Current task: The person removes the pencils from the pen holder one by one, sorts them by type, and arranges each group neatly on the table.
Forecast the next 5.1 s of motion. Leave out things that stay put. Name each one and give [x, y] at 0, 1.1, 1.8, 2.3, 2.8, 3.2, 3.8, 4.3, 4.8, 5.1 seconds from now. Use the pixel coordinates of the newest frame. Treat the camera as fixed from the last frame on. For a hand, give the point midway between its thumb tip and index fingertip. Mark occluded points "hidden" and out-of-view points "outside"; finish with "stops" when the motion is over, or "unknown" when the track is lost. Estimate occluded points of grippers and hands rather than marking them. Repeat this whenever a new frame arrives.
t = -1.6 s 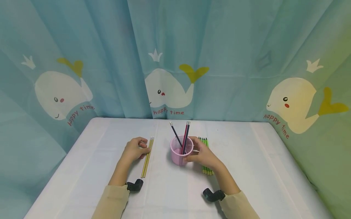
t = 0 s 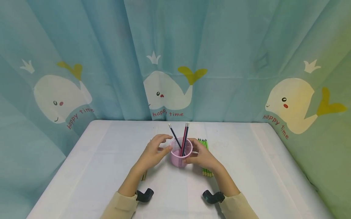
dark blue pencil: [175, 137] [175, 139] [173, 138] [170, 134] [166, 132] [162, 133] [156, 137] [151, 134] [144, 136] [143, 142]
left hand: [172, 143] [176, 143] [174, 140] [171, 137] [167, 134] [162, 134] [158, 135] [151, 131] [145, 129] [145, 131]

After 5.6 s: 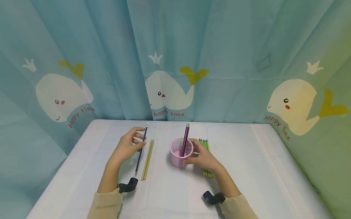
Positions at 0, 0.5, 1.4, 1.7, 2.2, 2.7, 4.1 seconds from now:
dark blue pencil: [141, 148] [141, 151] [142, 156] [143, 157] [145, 160] stops
left hand: [144, 137] [143, 140] [145, 146] [146, 147] [147, 147] [147, 144] [185, 149]

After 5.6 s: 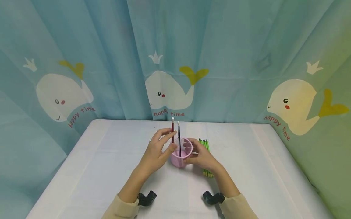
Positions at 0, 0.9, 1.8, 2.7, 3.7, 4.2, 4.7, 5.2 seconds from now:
red pencil: [173, 135] [160, 127] [146, 127] [139, 134] [138, 144] [138, 149] [138, 152] [141, 153]
left hand: [176, 139] [163, 131] [149, 128] [140, 127] [140, 134] [141, 138] [142, 141] [143, 143]

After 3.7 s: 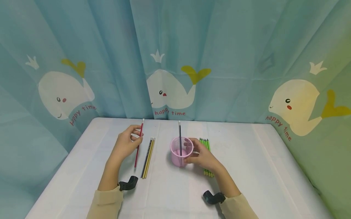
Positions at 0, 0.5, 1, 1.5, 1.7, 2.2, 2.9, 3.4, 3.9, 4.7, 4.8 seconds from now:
red pencil: [139, 144] [139, 149] [140, 151] [142, 152] [143, 153] [144, 155] [145, 157] stops
left hand: [141, 133] [142, 137] [143, 140] [144, 142] [145, 142] [146, 144] [147, 144] [151, 139] [163, 138] [183, 146] [183, 146]

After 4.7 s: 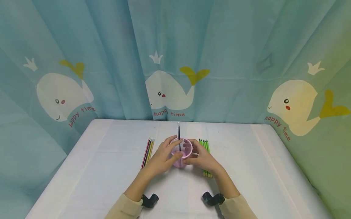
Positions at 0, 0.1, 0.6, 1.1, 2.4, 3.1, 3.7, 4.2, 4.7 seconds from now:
black striped pencil: [179, 139] [179, 139] [177, 139] [176, 138] [170, 132] [164, 130] [156, 125] [150, 125] [144, 127]
left hand: [182, 147] [182, 147] [181, 146] [180, 145] [174, 139] [166, 133] [158, 128] [152, 127] [146, 127]

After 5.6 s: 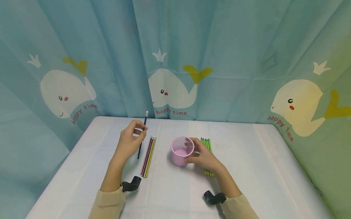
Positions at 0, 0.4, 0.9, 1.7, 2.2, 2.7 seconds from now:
black striped pencil: [143, 135] [142, 139] [142, 146] [141, 151] [142, 153] [143, 154]
left hand: [144, 130] [144, 130] [145, 135] [145, 139] [146, 142] [147, 144]

